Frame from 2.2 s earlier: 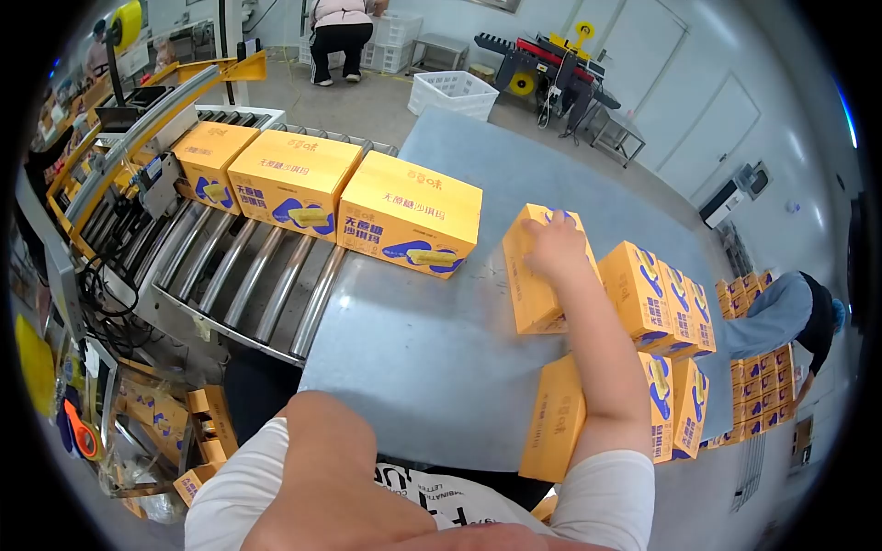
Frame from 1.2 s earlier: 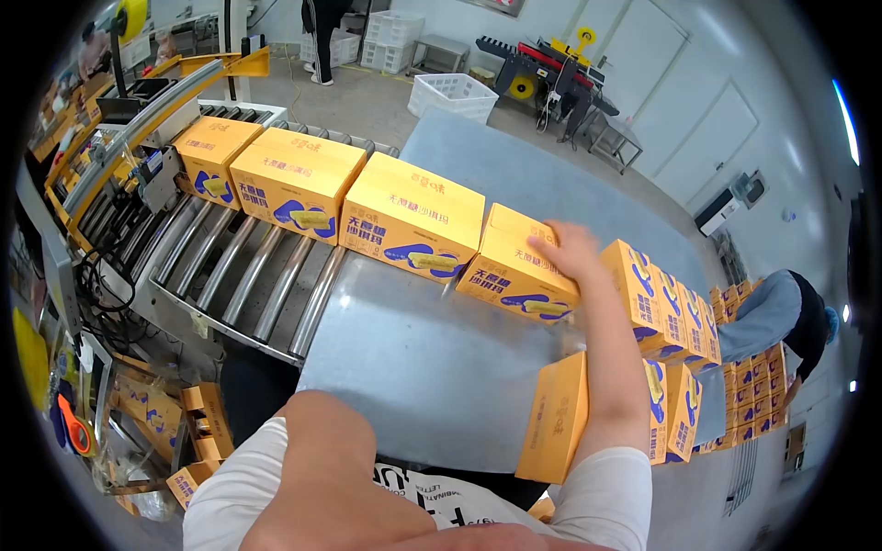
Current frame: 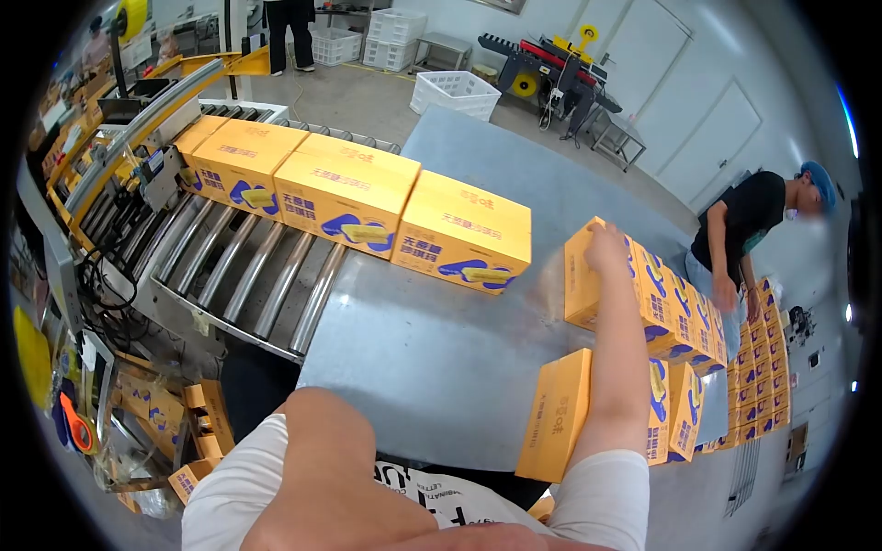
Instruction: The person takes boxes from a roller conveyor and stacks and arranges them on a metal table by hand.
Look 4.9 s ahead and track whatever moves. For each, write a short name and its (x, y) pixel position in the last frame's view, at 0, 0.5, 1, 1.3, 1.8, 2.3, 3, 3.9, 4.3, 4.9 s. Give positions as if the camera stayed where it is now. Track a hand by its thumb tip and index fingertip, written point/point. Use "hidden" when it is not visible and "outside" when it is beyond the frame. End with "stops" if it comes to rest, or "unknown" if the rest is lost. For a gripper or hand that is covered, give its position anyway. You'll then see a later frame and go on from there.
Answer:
yellow snack box: (595, 273) (689, 317) stops
yellow snack box: (464, 231) (531, 255) (528, 254) (527, 254) (576, 277) (618, 276) (667, 309) stops
yellow snack box: (347, 193) (347, 193) (347, 193) (347, 193) (347, 193) (347, 193) (514, 261) (608, 276) (634, 281) (634, 281)
yellow snack box: (248, 165) (248, 165) (248, 165) (248, 165) (248, 165) (248, 165) (248, 165) (248, 165) (248, 165) (524, 258)
right hand: (591, 247)/(593, 229) (559, 221)/(563, 217) (551, 225)/(556, 217) (549, 225)/(552, 216) (539, 287)/(538, 213) (594, 227)/(634, 199) (510, 274)/(513, 210) (614, 260)/(631, 243) (562, 223)/(564, 212) (513, 274)/(517, 213)

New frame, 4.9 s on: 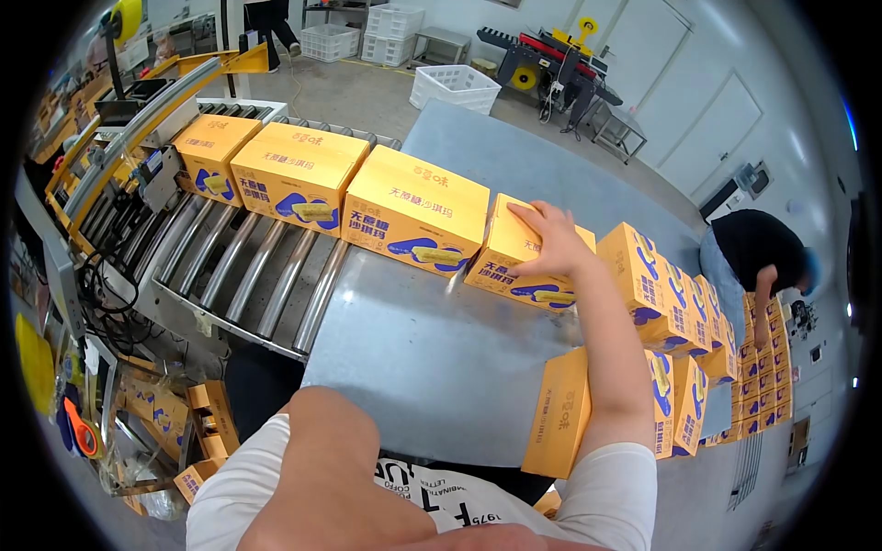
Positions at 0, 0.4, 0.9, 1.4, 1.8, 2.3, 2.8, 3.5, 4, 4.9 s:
yellow snack box: (531, 255) (553, 257) (597, 263) (690, 313) stops
yellow snack box: (416, 211) (416, 211) (416, 211) (528, 253) (541, 230) (550, 244) (582, 278) (671, 327) stops
yellow snack box: (299, 176) (299, 176) (299, 176) (299, 176) (299, 176) (299, 176) (299, 176) (541, 231) (544, 237) (602, 261)
right hand: (516, 269)/(520, 207) (531, 250)/(542, 218) (589, 250)/(599, 219) (514, 269)/(517, 206) (511, 230)/(551, 175) (538, 226)/(547, 192) (575, 255)/(582, 224) (561, 211)/(573, 197) (527, 240)/(561, 191) (584, 244)/(614, 222)

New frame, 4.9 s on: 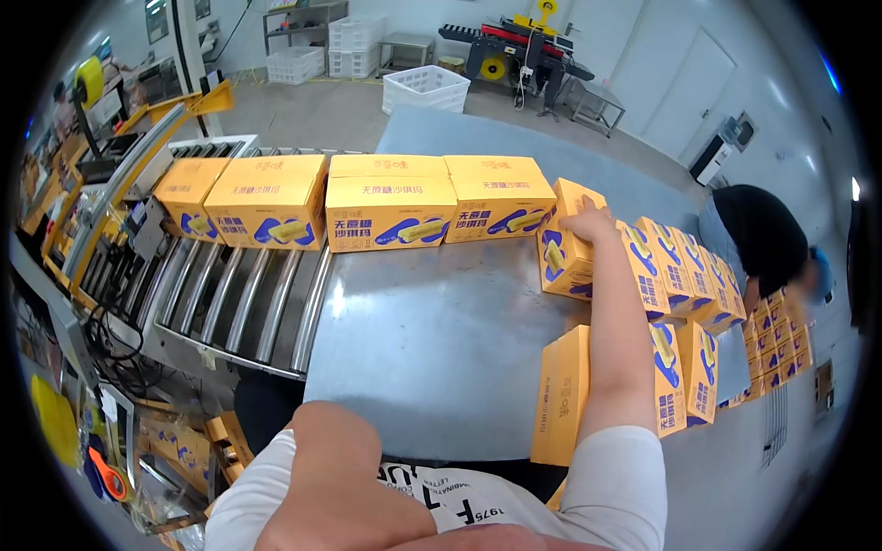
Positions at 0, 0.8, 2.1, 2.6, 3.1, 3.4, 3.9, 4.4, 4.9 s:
yellow snack box: (572, 241) (605, 259) (606, 248) stops
yellow snack box: (390, 202) (390, 202) (515, 226) (604, 407) (686, 410) (700, 410) stops
yellow snack box: (269, 201) (269, 201) (269, 201) (269, 201) (512, 280) (649, 453) (683, 457) (671, 446) (656, 439)
yellow snack box: (193, 197) (193, 197) (193, 197) (193, 197) (193, 197) (193, 197) (435, 270) (579, 388) (579, 388)
yellow snack box: hidden hidden (381, 513) (381, 513) (381, 513) (381, 513) (381, 513) (381, 513) (294, 409)
yellow snack box: (564, 395) (564, 395) (676, 395) (720, 392) stops
left hand: outside outside (516, 245)/(485, 188) (515, 423)/(577, 378) (497, 247)/(461, 211) (538, 398)/(570, 359) (435, 226)/(398, 203) (412, 249)/(415, 218) (379, 248)/(348, 201)
right hand: (560, 225)/(590, 198) (603, 235)/(639, 227) (645, 442)/(650, 423) (589, 487)/(625, 477) (660, 443)/(683, 434) (592, 476)/(628, 461) (620, 458)/(638, 444) (628, 461)/(641, 443) (630, 456)/(642, 444)

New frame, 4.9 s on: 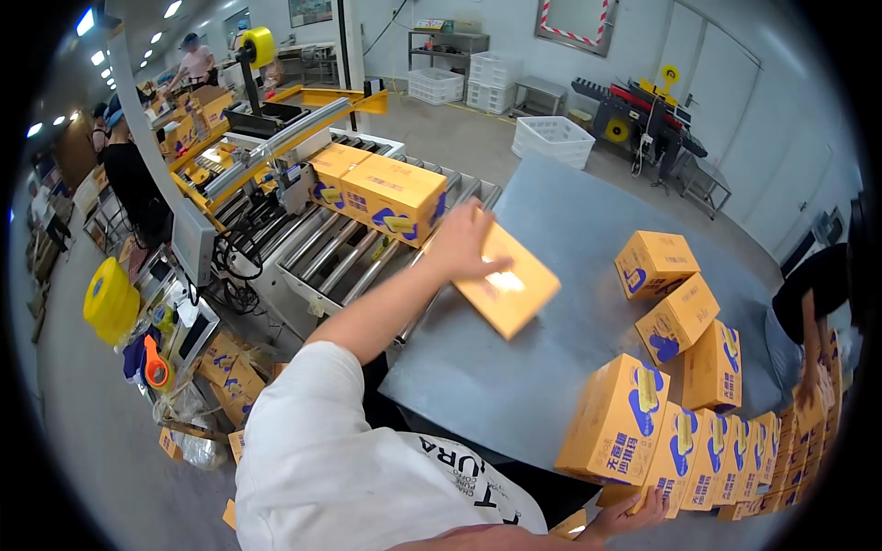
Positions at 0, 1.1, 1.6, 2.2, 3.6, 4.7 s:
yellow snack box: (677, 318) (677, 318) (677, 318) (677, 318) (677, 318) (708, 338)
yellow snack box: (668, 459) (672, 456) (691, 456) (697, 452) (737, 455) (737, 455)
yellow snack box: (503, 275) (683, 421) stops
yellow snack box: (395, 197) (488, 300) (550, 356) (644, 393) stops
yellow snack box: (338, 176) (338, 176) (338, 176) (338, 176) (571, 393) (589, 397)
left hand: (504, 261)/(489, 220) (454, 290)/(463, 274) (527, 369)/(544, 327) (514, 226)/(511, 214) (548, 372)/(553, 331) (559, 392)/(559, 338)
right hand: (642, 497)/(656, 490) (644, 494)/(658, 488) (669, 487)/(681, 484) (677, 489)/(694, 477) (726, 443)/(732, 439) (677, 359)/(696, 349)

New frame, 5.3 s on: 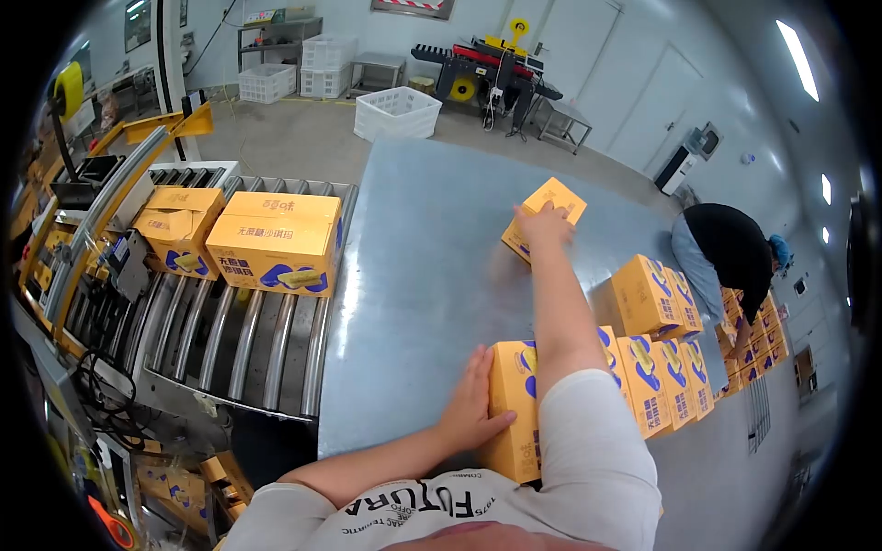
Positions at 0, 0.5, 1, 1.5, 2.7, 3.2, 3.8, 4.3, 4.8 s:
yellow snack box: (544, 220) (546, 223) (544, 221) (617, 269) (730, 324) stops
yellow snack box: (518, 410) (533, 412) (512, 409) (523, 410) (525, 414) (603, 408) (608, 411) (609, 410) (608, 402)
yellow snack box with loose flaps: (179, 231) (179, 231) (179, 231) (179, 231) (179, 231) (662, 277) (715, 545) outside hidden
left hand: (515, 412)/(485, 350) (517, 411)/(489, 350) (519, 414)/(487, 350) (519, 412)/(487, 351) (526, 408)/(494, 350) (585, 400)/(561, 348) (606, 396)/(587, 360) (605, 390)/(595, 366) (590, 383)/(577, 355)
right hand: (519, 208)/(555, 212) (580, 240)/(596, 234) (520, 210)/(560, 207) (633, 271)/(645, 278) (412, 252)/(424, 198) (700, 355)/(737, 257) (701, 544)/(725, 546) outside (747, 425)/(755, 413)

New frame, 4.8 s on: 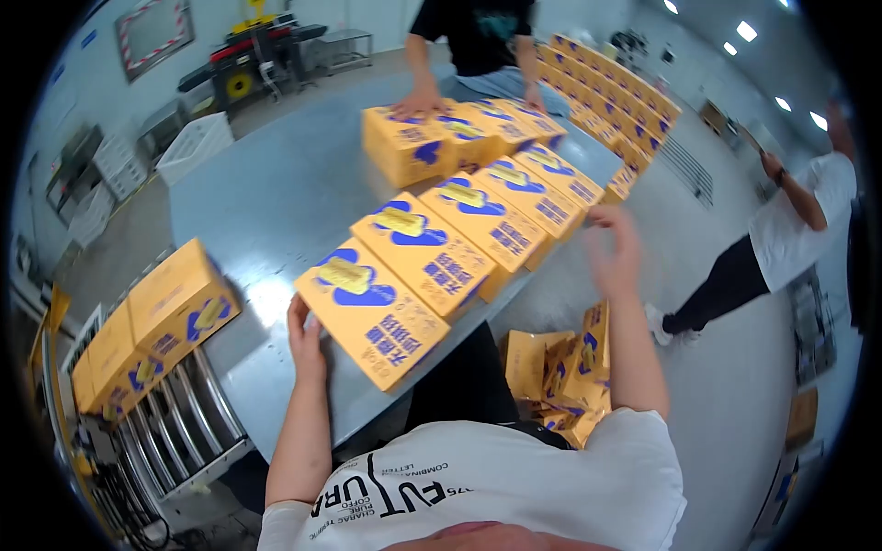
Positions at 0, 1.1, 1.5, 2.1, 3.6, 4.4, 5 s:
yellow snack box: (372, 310) (377, 292) (375, 296) (377, 286) stops
yellow snack box: (183, 300) (178, 319) (232, 340) (302, 347) (302, 340) (289, 357) hidden
yellow snack box: (121, 358) (121, 358) (121, 358) (164, 330) (272, 384) (274, 381) (279, 379)
yellow snack box: (87, 386) (87, 386) (87, 386) (87, 386) (87, 386) (87, 386) (152, 318)
left hand: (314, 315)/(303, 292) (159, 294)/(145, 285) (223, 335)/(192, 316) (139, 301)/(130, 308) (220, 361)/(231, 363) (220, 350)/(235, 344) (222, 345)/(240, 340)
right hand: (585, 245)/(589, 225) (341, 386)/(353, 358) (339, 390)/(329, 335) (343, 403)/(324, 345) (331, 414)/(323, 341) (206, 336)/(185, 290) (218, 296)/(204, 247)

